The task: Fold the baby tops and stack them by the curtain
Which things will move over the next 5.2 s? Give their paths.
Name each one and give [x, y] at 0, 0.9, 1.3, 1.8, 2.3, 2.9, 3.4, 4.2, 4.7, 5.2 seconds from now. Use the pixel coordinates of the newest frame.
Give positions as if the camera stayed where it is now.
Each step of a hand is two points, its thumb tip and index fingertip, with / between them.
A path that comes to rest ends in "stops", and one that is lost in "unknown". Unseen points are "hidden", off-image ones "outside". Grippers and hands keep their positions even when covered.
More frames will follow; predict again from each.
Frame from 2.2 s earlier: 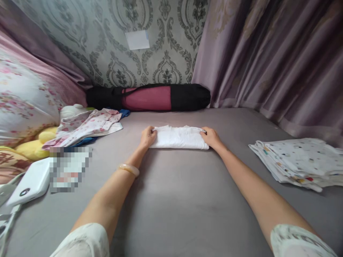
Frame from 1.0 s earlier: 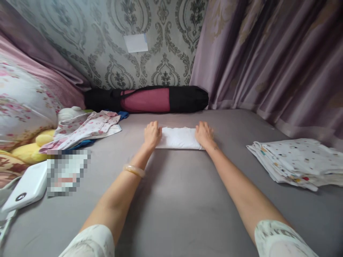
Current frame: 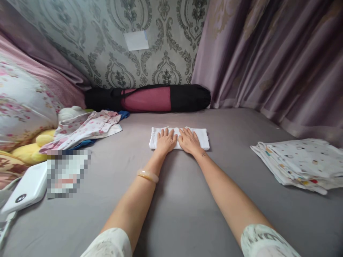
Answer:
left hand: [176, 136]/[173, 131] [165, 135]/[161, 130] [162, 135]/[157, 130] [168, 136]/[164, 130] [170, 134]/[166, 129] [174, 135]/[171, 130] [178, 138]/[178, 132] [159, 130]/[161, 125] [149, 131]/[153, 125] [145, 131]/[146, 126]
right hand: [180, 136]/[180, 130] [190, 134]/[193, 130] [194, 134]/[198, 130] [189, 135]/[191, 129] [187, 133]/[188, 127] [183, 135]/[183, 130] [182, 137]/[181, 131] [171, 135]/[172, 130] [165, 137]/[167, 131] [159, 136]/[162, 130]

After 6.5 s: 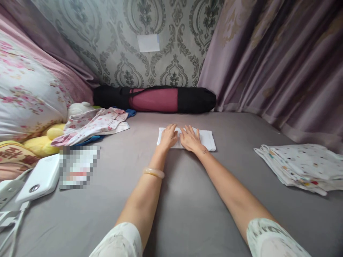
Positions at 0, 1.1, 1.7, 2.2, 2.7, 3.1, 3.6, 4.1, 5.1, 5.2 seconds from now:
white baby top: [186, 139] [186, 139] [186, 139] [186, 139] [186, 139] [187, 138] [188, 137] [192, 114] [187, 145] [185, 144]
left hand: [176, 132]/[178, 126] [185, 137]/[185, 133] [180, 135]/[179, 132] [178, 134]/[176, 132] [174, 131]/[171, 130] [167, 130]/[169, 128] [168, 128]/[169, 126] [165, 114]/[167, 112] [168, 140]/[174, 136] [176, 139]/[178, 133]
right hand: [181, 134]/[181, 128] [189, 136]/[188, 130] [196, 133]/[196, 129] [200, 134]/[203, 131] [203, 133]/[201, 133] [204, 133]/[202, 129] [205, 130]/[202, 128] [213, 120]/[209, 118] [197, 134]/[192, 132] [188, 136]/[185, 131]

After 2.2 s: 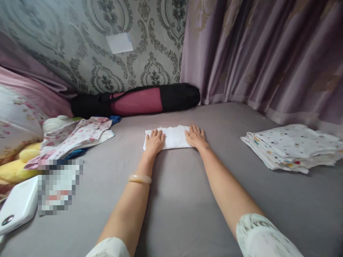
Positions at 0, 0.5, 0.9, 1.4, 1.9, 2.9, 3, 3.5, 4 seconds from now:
white baby top: [175, 138] [175, 138] [174, 137] [174, 136] [172, 113] [173, 145] stops
left hand: [164, 135]/[163, 132] [161, 132]/[159, 130] [154, 132]/[156, 129] [153, 130]/[154, 127] [145, 116]/[147, 114] [153, 142]/[159, 137] [161, 140]/[164, 134] [167, 142]/[165, 134] [165, 139]/[157, 135]
right hand: [186, 131]/[190, 127] [190, 129]/[189, 129] [191, 129]/[189, 125] [191, 126]/[188, 125] [195, 115]/[191, 114] [182, 132]/[177, 130] [173, 135]/[170, 130] [169, 142]/[167, 133] [176, 137]/[178, 131]

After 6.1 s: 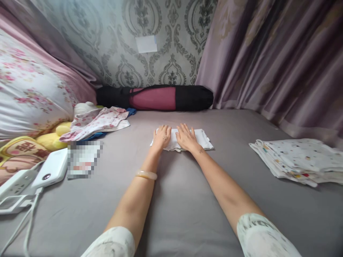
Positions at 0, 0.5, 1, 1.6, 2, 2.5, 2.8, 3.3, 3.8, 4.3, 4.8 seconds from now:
left hand: [169, 129]/[170, 127] [156, 125]/[161, 130] [147, 125]/[155, 127] [146, 125]/[154, 127] [145, 124]/[153, 127] [144, 124]/[151, 126] [148, 123]/[154, 126] [158, 124]/[160, 126] [170, 131]/[170, 127] [179, 137]/[178, 133] [173, 135]/[172, 133]
right hand: [177, 134]/[177, 127] [174, 136]/[174, 130] [166, 135]/[168, 130] [157, 135]/[159, 130] [154, 135]/[156, 130] [153, 134]/[154, 130] [165, 135]/[167, 130] [174, 132]/[176, 127] [178, 135]/[179, 129] [185, 134]/[186, 131] [190, 133]/[194, 130]

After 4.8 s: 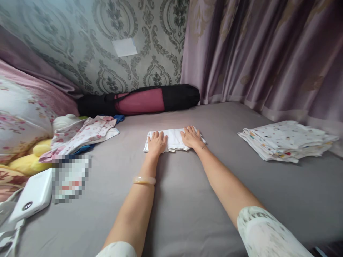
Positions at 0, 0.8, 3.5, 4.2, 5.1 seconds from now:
white baby top: [175, 139] [175, 139] [309, 129] [305, 129] [289, 134]
left hand: [166, 136]/[164, 134] [156, 136]/[153, 133] [277, 125]/[266, 129] [270, 132]/[259, 134] [273, 145]/[266, 140]
right hand: [182, 132]/[185, 128] [188, 132]/[190, 127] [337, 106]/[325, 106] [337, 107]/[324, 107] [292, 123]/[308, 117]

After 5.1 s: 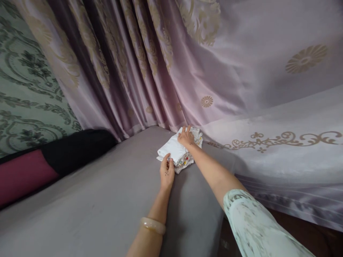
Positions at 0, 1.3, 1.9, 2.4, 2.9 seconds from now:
left hand: [174, 158]/[171, 154] [173, 160]/[172, 157] [169, 170]/[168, 165] [106, 225]/[106, 223] outside
right hand: [180, 134]/[185, 127] [167, 142]/[169, 141] [167, 149]/[169, 143] [166, 154]/[163, 147] [135, 169]/[128, 162]

